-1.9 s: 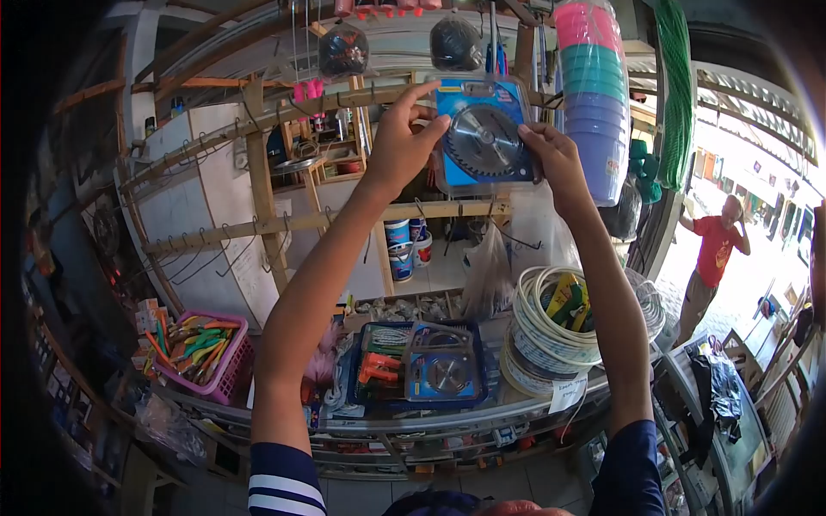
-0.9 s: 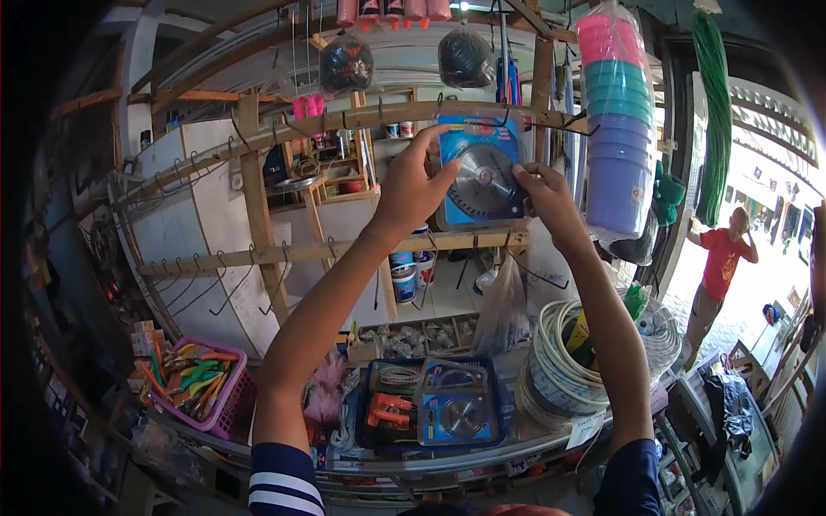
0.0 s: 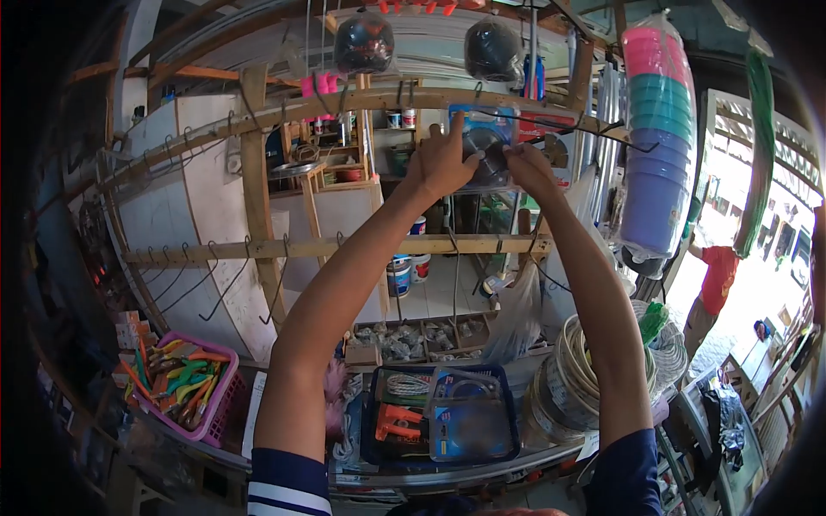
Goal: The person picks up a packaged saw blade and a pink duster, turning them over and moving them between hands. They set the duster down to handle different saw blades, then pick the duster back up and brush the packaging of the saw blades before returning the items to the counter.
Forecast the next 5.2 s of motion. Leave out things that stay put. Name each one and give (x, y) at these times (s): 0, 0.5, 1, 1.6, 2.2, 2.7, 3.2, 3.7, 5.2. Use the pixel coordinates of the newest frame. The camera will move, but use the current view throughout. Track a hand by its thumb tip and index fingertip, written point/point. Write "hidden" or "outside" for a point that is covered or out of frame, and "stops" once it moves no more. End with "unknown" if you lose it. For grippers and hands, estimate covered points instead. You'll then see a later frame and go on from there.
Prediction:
saw blade in blue blister pack: (470, 430) (470, 430) (470, 430) (471, 429) (481, 435) (289, 470) (266, 419) (291, 392) (271, 403)
pink feather duster: (334, 391) (334, 391) (334, 391) (334, 391) (334, 391) (334, 391) (326, 400) (352, 405) (272, 431)
left hand: (476, 162)/(456, 113) (472, 164)/(452, 122) (479, 248)/(484, 218) (469, 474)/(447, 447) (448, 461)/(426, 444) (263, 483)/(281, 472) (240, 426)/(259, 418) (262, 398)/(289, 392) (237, 423)/(259, 416)
right hand: (506, 150)/(511, 157) (532, 200)/(548, 187) (517, 401)/(522, 380) (487, 423)/(487, 398) (510, 418)/(521, 406) (349, 461)/(349, 457) (308, 457)/(322, 435) (351, 475)/(346, 470) (303, 489)/(308, 477)

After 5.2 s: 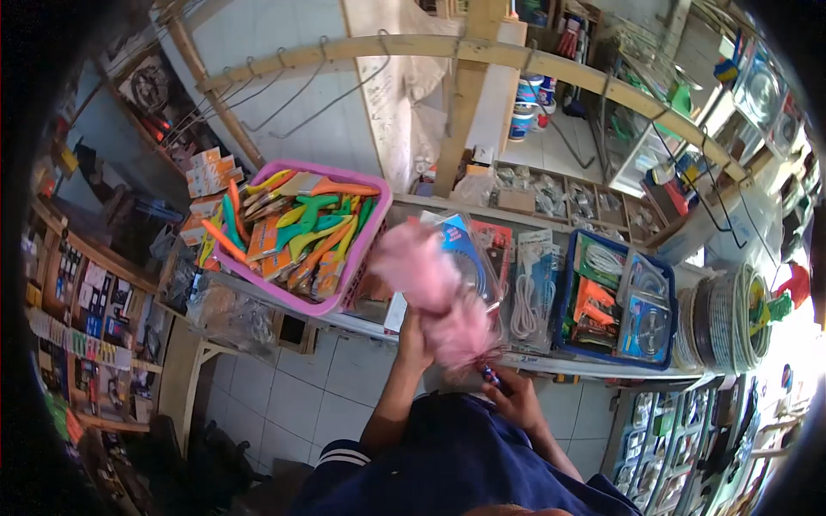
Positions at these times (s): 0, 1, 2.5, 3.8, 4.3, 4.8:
saw blade in blue blister pack: (454, 262) (446, 261) (445, 277) (513, 373) (552, 349) (523, 342)
pink feather duster: (438, 297) (446, 300) (468, 323) (490, 414) (520, 381) (496, 389)
left hand: (405, 295)/(433, 279) (405, 295)/(430, 277) (410, 307)/(435, 287) (511, 427)/(481, 389) (537, 397)/(523, 363) (513, 395)/(497, 361)
right hand: (488, 384)/(489, 365) (502, 380)/(509, 361) (520, 399)/(527, 378) (479, 425)/(475, 424) (523, 447)/(528, 447) (560, 422)/(555, 423)

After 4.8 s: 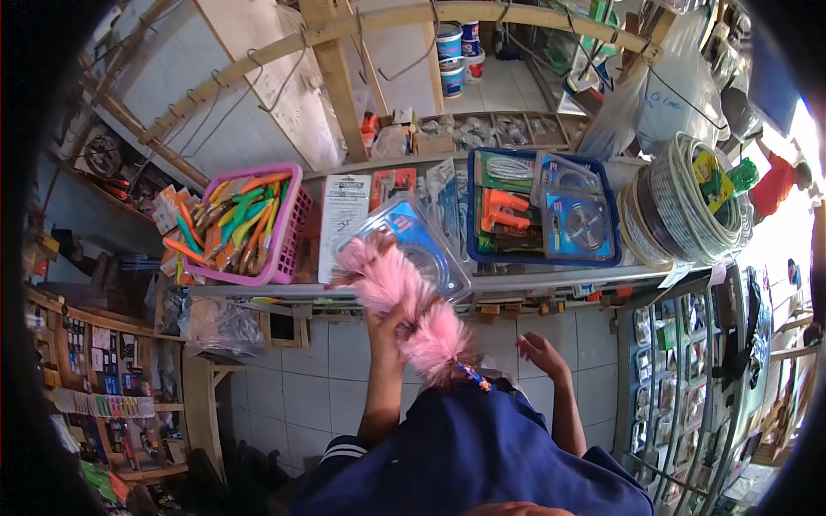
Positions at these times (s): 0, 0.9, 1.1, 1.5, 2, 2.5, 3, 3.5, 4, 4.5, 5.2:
saw blade in blue blister pack: (407, 254) (383, 298) (391, 291) (418, 281) (470, 257) (499, 250) (475, 260) (494, 311) (441, 298) (384, 283) (336, 282)
pink feather duster: (409, 310) (446, 286) (419, 329) (458, 326) (469, 314) (494, 310) (473, 309) (535, 213) (413, 271) (387, 276) (401, 283)
left hand: (406, 305)/(391, 278) (371, 331)/(383, 303) (374, 337)/(383, 308) (380, 320)/(408, 290) (425, 301)/(450, 279) (461, 293)/(477, 272) (440, 296)/(463, 281) (457, 312)/(469, 296) (452, 333)/(468, 306) (342, 304)/(390, 259) (299, 298)/(339, 244)
right hand: (519, 344)/(517, 347) (499, 376)/(493, 348) (503, 382)/(494, 359) (535, 383)/(532, 363) (552, 369)/(552, 341) (564, 364)/(567, 341) (551, 357)/(550, 337) (535, 347)/(538, 312) (480, 364)/(485, 337) (467, 355)/(461, 335) (488, 345)/(482, 327)

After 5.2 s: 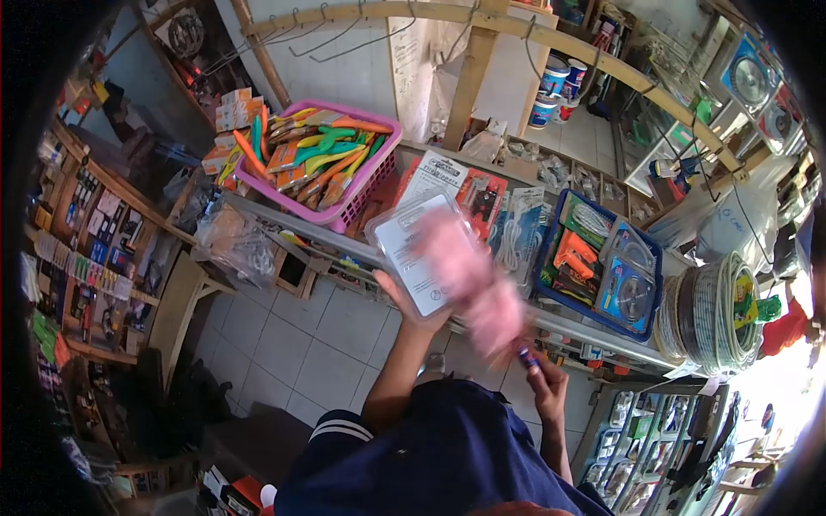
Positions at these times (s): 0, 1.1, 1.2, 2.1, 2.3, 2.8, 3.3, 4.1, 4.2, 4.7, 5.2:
saw blade in blue blister pack: (425, 255) (420, 265) (424, 265) (444, 275) (444, 277) (444, 281) (451, 285) (430, 280) (410, 279) (398, 275) (399, 278)
pink feather duster: (471, 281) (504, 317) (506, 322) (498, 349) (503, 346) (501, 347) (475, 322) (414, 284) (452, 254) (443, 257) (442, 261)
left hand: (382, 255)/(439, 221) (362, 283)/(425, 230) (365, 282)/(428, 229) (385, 281)/(453, 239) (385, 286)/(456, 242) (383, 287)/(451, 250) (389, 303)/(450, 259) (371, 297)/(427, 256) (366, 305)/(417, 256) (359, 294)/(406, 245) (358, 297)/(400, 252)
right hand: (530, 369)/(526, 351) (581, 373)/(575, 359) (584, 375)/(578, 359) (586, 379)/(578, 367) (589, 380)/(581, 366) (593, 380)/(587, 364) (567, 367)/(560, 352) (508, 356)/(506, 340) (510, 353)/(509, 337) (498, 361)/(501, 342) (500, 362)/(500, 343)

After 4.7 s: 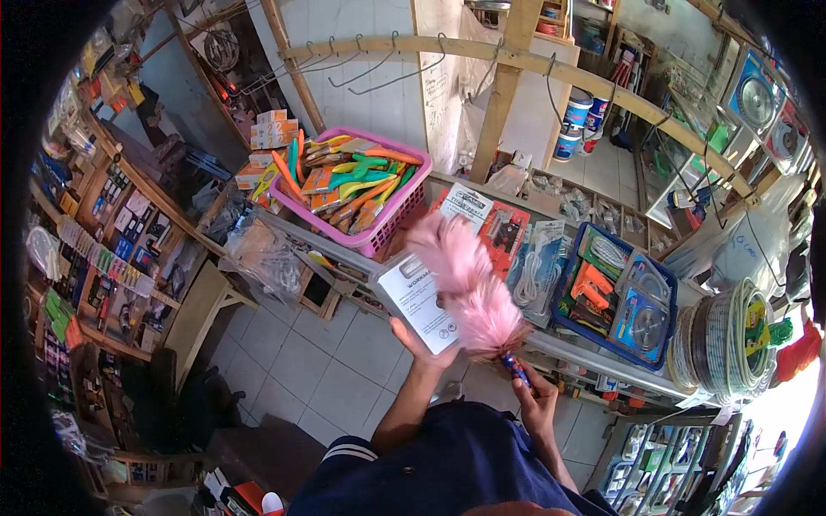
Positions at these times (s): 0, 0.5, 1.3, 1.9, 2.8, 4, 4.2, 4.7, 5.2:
saw blade in blue blister pack: (423, 298) (424, 302) (460, 331) (462, 333) (457, 327) (478, 343) (475, 339) (425, 307) (428, 300)
pink feather duster: (466, 284) (465, 288) (486, 347) (486, 356) (538, 328) (513, 310) (507, 312) (462, 298) (454, 290)
left hand: (386, 313)/(432, 271) (385, 316)/(426, 278) (401, 300)/(463, 291) (401, 305)/(464, 297) (403, 299)/(475, 295) (427, 310)/(487, 308) (419, 311)/(487, 303) (391, 308)/(434, 280) (407, 303)/(441, 285)
right hand: (512, 384)/(516, 366) (514, 385)/(516, 368) (583, 375)/(579, 358) (587, 375)/(585, 359) (615, 390)/(614, 375) (587, 380)/(583, 369) (584, 373)/(581, 361) (526, 381)/(522, 369) (516, 376)/(509, 367)

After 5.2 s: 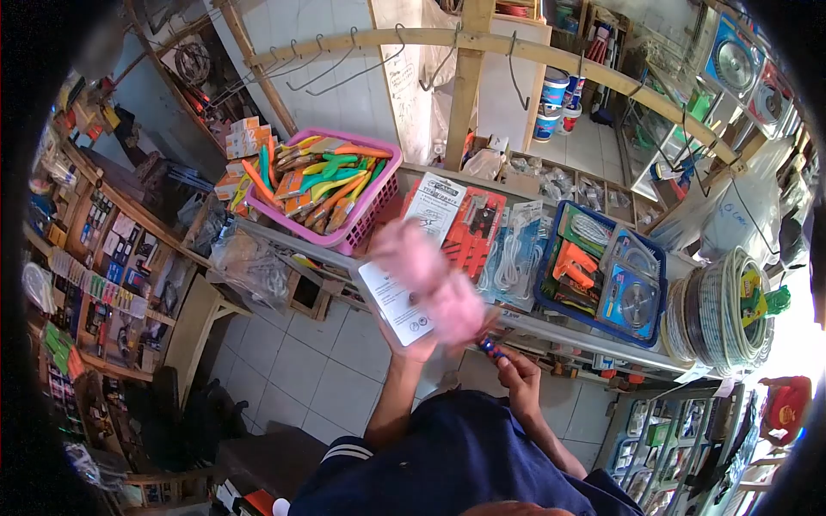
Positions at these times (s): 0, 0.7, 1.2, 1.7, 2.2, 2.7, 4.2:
saw blade in blue blister pack: (404, 293) (400, 282) (407, 281) (412, 289) (414, 286) (390, 277) (501, 320)
pink feather duster: (430, 281) (422, 343) (474, 274) (458, 273) (453, 266) (459, 282) (509, 213)
left hand: (384, 298)/(416, 277) (375, 293)/(394, 280) (362, 291)/(391, 265) (371, 295)/(398, 271) (380, 295)/(401, 272) (348, 294)/(377, 268) (470, 294)/(491, 299)
right hand: (500, 364)/(493, 355) (531, 378)/(527, 362) (532, 361)/(529, 351) (519, 356)/(516, 344) (509, 353)/(507, 342) (523, 355)/(518, 345) (533, 338)/(536, 327)

